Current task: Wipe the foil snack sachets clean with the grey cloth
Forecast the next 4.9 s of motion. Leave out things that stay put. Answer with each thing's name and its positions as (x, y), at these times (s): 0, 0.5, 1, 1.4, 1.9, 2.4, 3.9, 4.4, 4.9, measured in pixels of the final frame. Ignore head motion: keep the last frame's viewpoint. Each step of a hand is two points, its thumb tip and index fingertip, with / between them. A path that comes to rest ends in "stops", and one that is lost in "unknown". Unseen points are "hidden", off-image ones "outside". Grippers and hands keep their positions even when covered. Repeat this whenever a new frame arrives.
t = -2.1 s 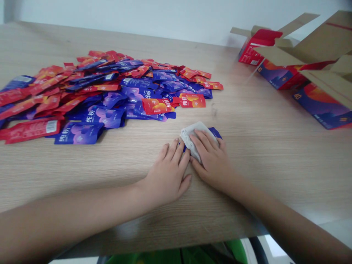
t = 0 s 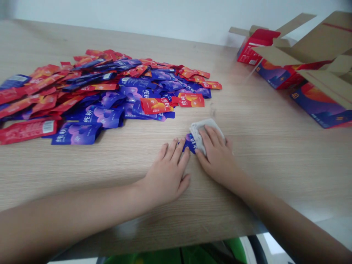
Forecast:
grey cloth: (207, 133) (205, 134) (195, 139) (210, 133) (202, 136) (197, 139) stops
right hand: (198, 149)/(199, 131) (198, 151)/(198, 132) (193, 156)/(190, 137) (200, 148)/(202, 130) (196, 152)/(195, 134) (194, 155)/(192, 136) (192, 156)/(189, 137) stops

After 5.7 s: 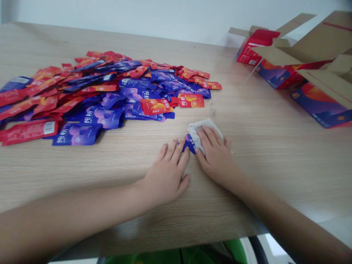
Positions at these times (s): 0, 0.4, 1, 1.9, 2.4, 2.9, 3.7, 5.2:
grey cloth: (205, 134) (214, 130) (198, 138) (208, 133) (209, 134) (208, 134) (195, 140) (194, 140)
right hand: (198, 148)/(197, 131) (206, 142)/(207, 127) (194, 152)/(192, 134) (201, 146)/(201, 130) (202, 150)/(202, 131) (201, 149)/(201, 131) (191, 155)/(189, 137) (191, 157)/(188, 138)

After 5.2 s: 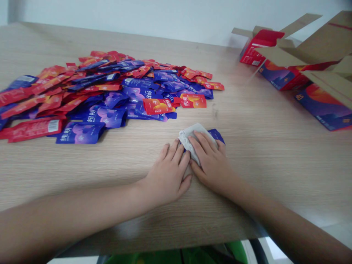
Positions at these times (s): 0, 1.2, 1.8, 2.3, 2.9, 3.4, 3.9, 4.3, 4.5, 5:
grey cloth: (195, 141) (215, 131) (204, 136) (199, 139) (206, 135) (212, 133) (216, 131) (212, 133) (214, 133) (209, 134)
right hand: (192, 158)/(189, 138) (208, 143)/(210, 128) (197, 150)/(197, 133) (196, 154)/(193, 136) (201, 148)/(198, 132) (205, 145)/(204, 129) (209, 142)/(210, 127) (204, 146)/(204, 130) (205, 145)/(208, 129) (201, 148)/(202, 131)

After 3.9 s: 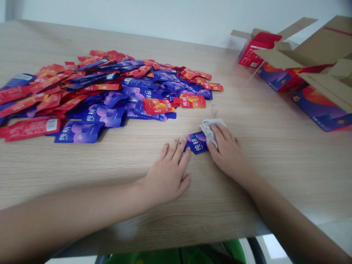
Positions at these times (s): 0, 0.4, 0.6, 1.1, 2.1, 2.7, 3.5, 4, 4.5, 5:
grey cloth: (215, 131) (211, 133) (213, 133) (208, 134) (200, 137) (210, 134) (198, 139) (195, 140) (198, 139) (201, 137)
right hand: (208, 142)/(209, 127) (202, 146)/(202, 130) (204, 145)/(207, 129) (200, 148)/(200, 131) (195, 152)/(194, 134) (202, 147)/(203, 130) (193, 154)/(193, 135) (193, 155)/(189, 137) (195, 154)/(191, 136) (197, 152)/(195, 134)

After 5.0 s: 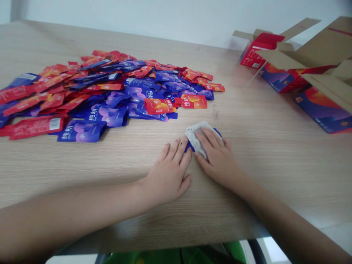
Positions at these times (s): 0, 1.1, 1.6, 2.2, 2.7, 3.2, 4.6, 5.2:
grey cloth: (202, 137) (213, 133) (215, 134) (196, 139) (198, 139) (200, 138) (200, 139) (215, 133)
right hand: (198, 152)/(196, 134) (205, 147)/(207, 129) (203, 146)/(209, 128) (193, 156)/(191, 138) (195, 155)/(193, 137) (197, 152)/(195, 134) (198, 153)/(196, 134) (215, 146)/(213, 125)

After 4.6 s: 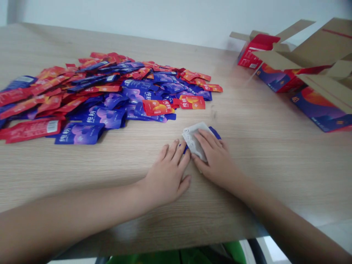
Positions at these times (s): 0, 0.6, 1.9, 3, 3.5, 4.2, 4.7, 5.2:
grey cloth: (199, 140) (214, 134) (216, 133) (203, 139) (199, 142) (198, 151) (196, 145) (197, 146)
purple foil snack sachet: (202, 140) (201, 141) (201, 149) (196, 152) (198, 151) (201, 149) (198, 152) (200, 151)
left hand: (190, 177)/(190, 153) (189, 177)/(189, 152) (193, 163)/(190, 146) (191, 175)/(184, 159) (192, 173)/(187, 163) (192, 174)/(188, 160) (193, 176)/(191, 159) (193, 176)/(190, 157)
right hand: (197, 154)/(194, 135) (214, 147)/(212, 126) (222, 139)/(216, 136) (203, 148)/(196, 137) (205, 149)/(201, 136) (197, 172)/(189, 148) (197, 154)/(192, 141) (194, 159)/(189, 140)

